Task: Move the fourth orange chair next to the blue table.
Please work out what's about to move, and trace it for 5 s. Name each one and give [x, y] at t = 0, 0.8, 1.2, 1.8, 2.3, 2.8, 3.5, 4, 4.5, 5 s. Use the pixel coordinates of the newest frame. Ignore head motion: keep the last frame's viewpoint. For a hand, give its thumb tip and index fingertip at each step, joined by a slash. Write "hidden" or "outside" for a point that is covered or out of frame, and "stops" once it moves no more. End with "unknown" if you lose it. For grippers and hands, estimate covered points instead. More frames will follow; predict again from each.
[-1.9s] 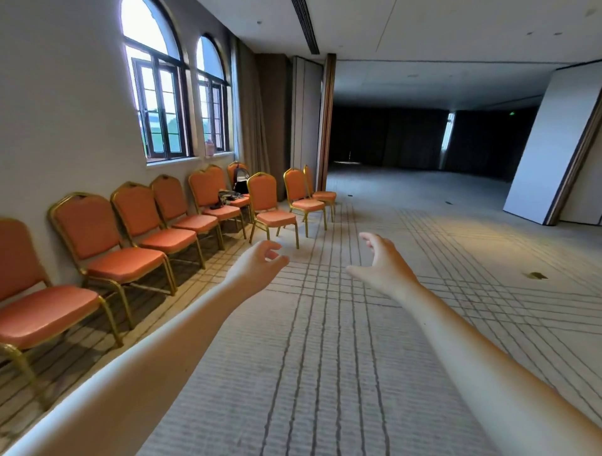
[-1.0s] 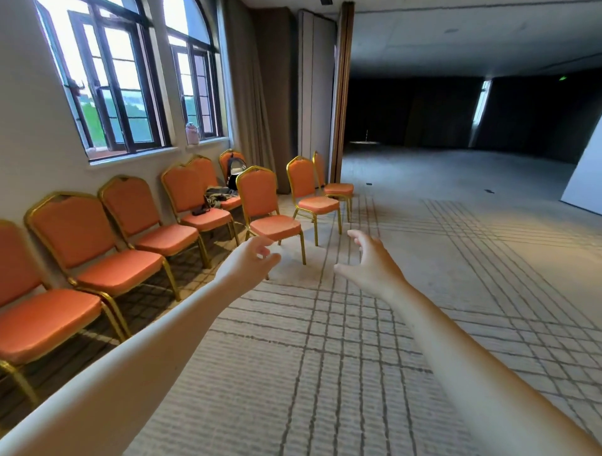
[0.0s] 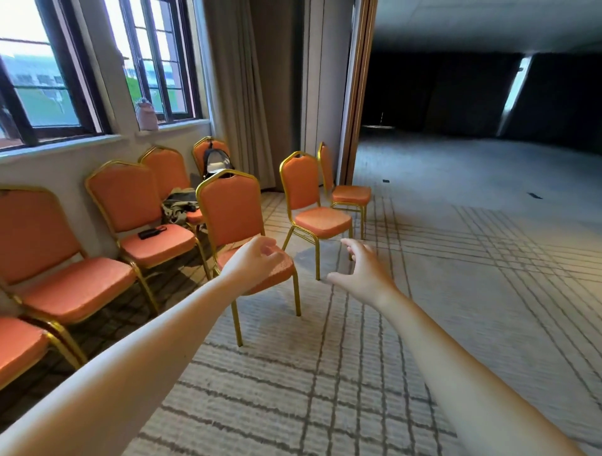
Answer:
orange chair with gold frame: [241, 241] [241, 241] [241, 241] [241, 241] [241, 241] [241, 241] [241, 241] [246, 257] [247, 257] [242, 243]
left hand: [285, 249]/[277, 239] [279, 198]/[278, 197] [276, 194]/[270, 196] [260, 198]/[255, 202] [243, 212]/[239, 216] [250, 228]/[249, 234] [262, 268]/[263, 275] [256, 275]/[261, 284] [255, 273]/[262, 284] [257, 260]/[263, 270]
right hand: [323, 275]/[341, 237] [298, 206]/[302, 194] [292, 196]/[292, 188] [272, 195]/[265, 192] [253, 204]/[242, 205] [246, 215]/[234, 220] [242, 241]/[232, 244] [237, 251]/[233, 253] [237, 251]/[237, 252] [231, 234]/[230, 239]

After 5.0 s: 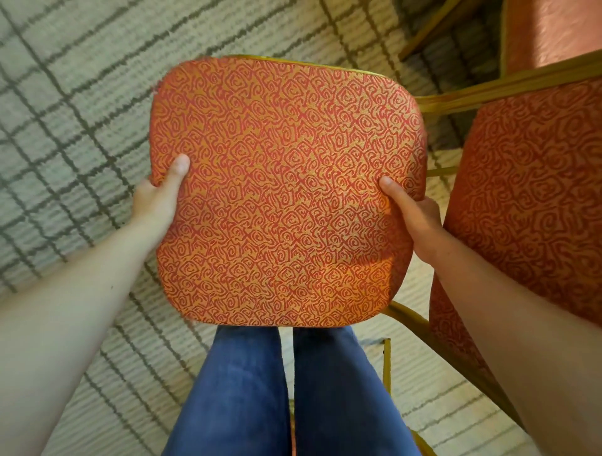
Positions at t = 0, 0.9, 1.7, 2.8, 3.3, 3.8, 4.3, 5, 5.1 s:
orange chair with gold frame: [334, 202] [327, 289] hidden hidden hidden hidden hidden hidden hidden
left hand: [181, 158]/[177, 169] outside unknown
right hand: [381, 180]/[388, 185] [435, 76]/[405, 105] unknown

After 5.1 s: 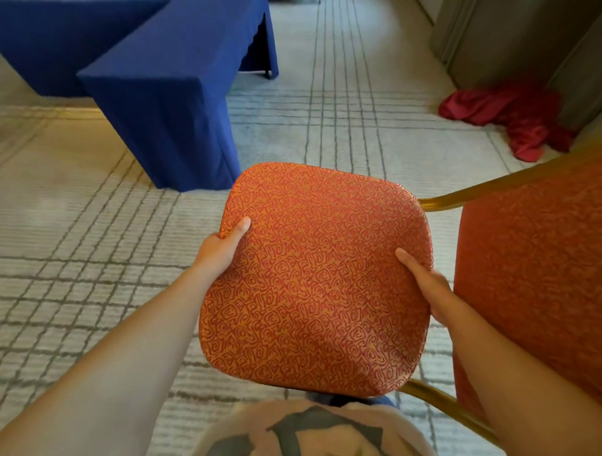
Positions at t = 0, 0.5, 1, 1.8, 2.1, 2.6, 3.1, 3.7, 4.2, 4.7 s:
orange chair with gold frame: [357, 282] [336, 172] [315, 80] [314, 30] [304, 10] outside outside [304, 14] [304, 42] [303, 45]
left hand: [247, 216]/[239, 236] [260, 128]/[256, 150] [256, 33]/[251, 61] outside/[267, 22] outside outside outside outside/[273, 11] [276, 33]/[275, 39] [276, 35]/[273, 42]
right hand: [398, 248]/[403, 263] [360, 142]/[365, 166] [334, 57]/[340, 72] [327, 15]/[331, 27] outside/[321, 5] outside outside [311, 7]/[314, 11] [310, 33]/[314, 41] [309, 37]/[315, 43]

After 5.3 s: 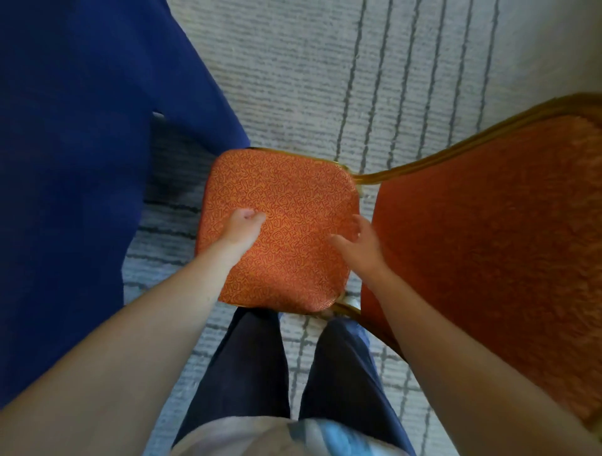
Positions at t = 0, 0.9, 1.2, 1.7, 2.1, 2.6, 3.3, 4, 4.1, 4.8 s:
orange chair with gold frame: [320, 240] [320, 240] [320, 240] [320, 240] [320, 240] [342, 234] [338, 237] [269, 237] [252, 232] [190, 186]
left hand: [264, 214]/[259, 216] [341, 308]/[323, 302] [380, 368]/[354, 351] [409, 340]/[378, 339] [416, 320]/[396, 326] [406, 309]/[405, 315] [416, 317]/[402, 360] [290, 320]/[296, 364] [257, 311]/[269, 355] [91, 256]/[88, 289]
right hand: [329, 236]/[351, 215] [401, 282]/[391, 244] [422, 318]/[390, 267] [465, 259]/[425, 229] [446, 200]/[415, 187] [432, 190]/[421, 180] [421, 192]/[429, 180] [311, 179]/[337, 175] [281, 172]/[310, 168] [139, 110]/[141, 111]

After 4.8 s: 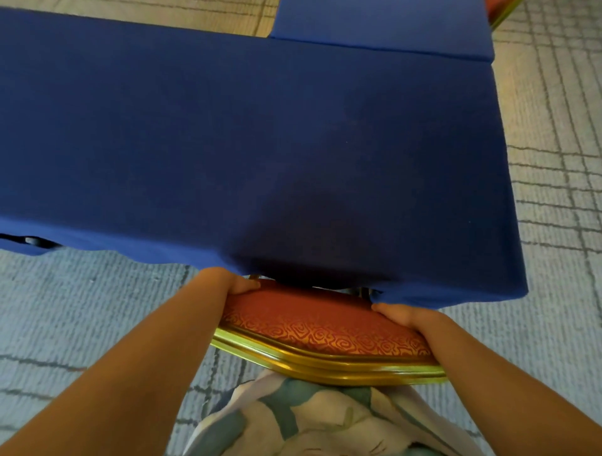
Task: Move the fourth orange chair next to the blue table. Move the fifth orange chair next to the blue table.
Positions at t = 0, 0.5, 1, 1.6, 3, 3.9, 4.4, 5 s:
orange chair with gold frame: [320, 324] [321, 322] [279, 336] [279, 336] hidden hidden hidden hidden
left hand: [261, 279]/[237, 265] [256, 282]/[244, 277] [180, 321]/[176, 301] outside unknown
right hand: [371, 301]/[371, 301] [363, 303]/[374, 312] [243, 313]/[255, 307] outside unknown

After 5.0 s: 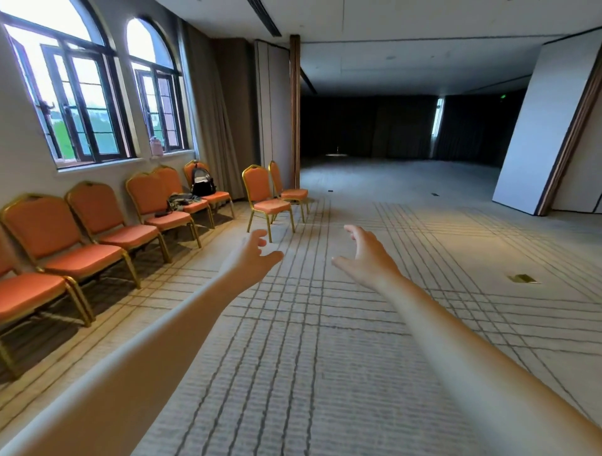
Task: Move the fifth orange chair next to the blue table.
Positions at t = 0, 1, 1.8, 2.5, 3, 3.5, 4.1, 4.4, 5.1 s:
left hand: [283, 249]/[266, 231] [315, 181]/[308, 177] [316, 166]/[310, 165] [306, 164]/[302, 163] [299, 166]/[294, 166] [289, 168]/[285, 169] [278, 172]/[274, 173] [273, 174]/[270, 176] [270, 183]/[270, 186]
right hand: [332, 257]/[345, 225] [332, 181]/[336, 171] [328, 167]/[329, 160] [315, 164]/[316, 160] [305, 166]/[305, 163] [295, 167]/[294, 166] [282, 171]/[277, 170] [276, 173]/[270, 173] [269, 181]/[263, 183]

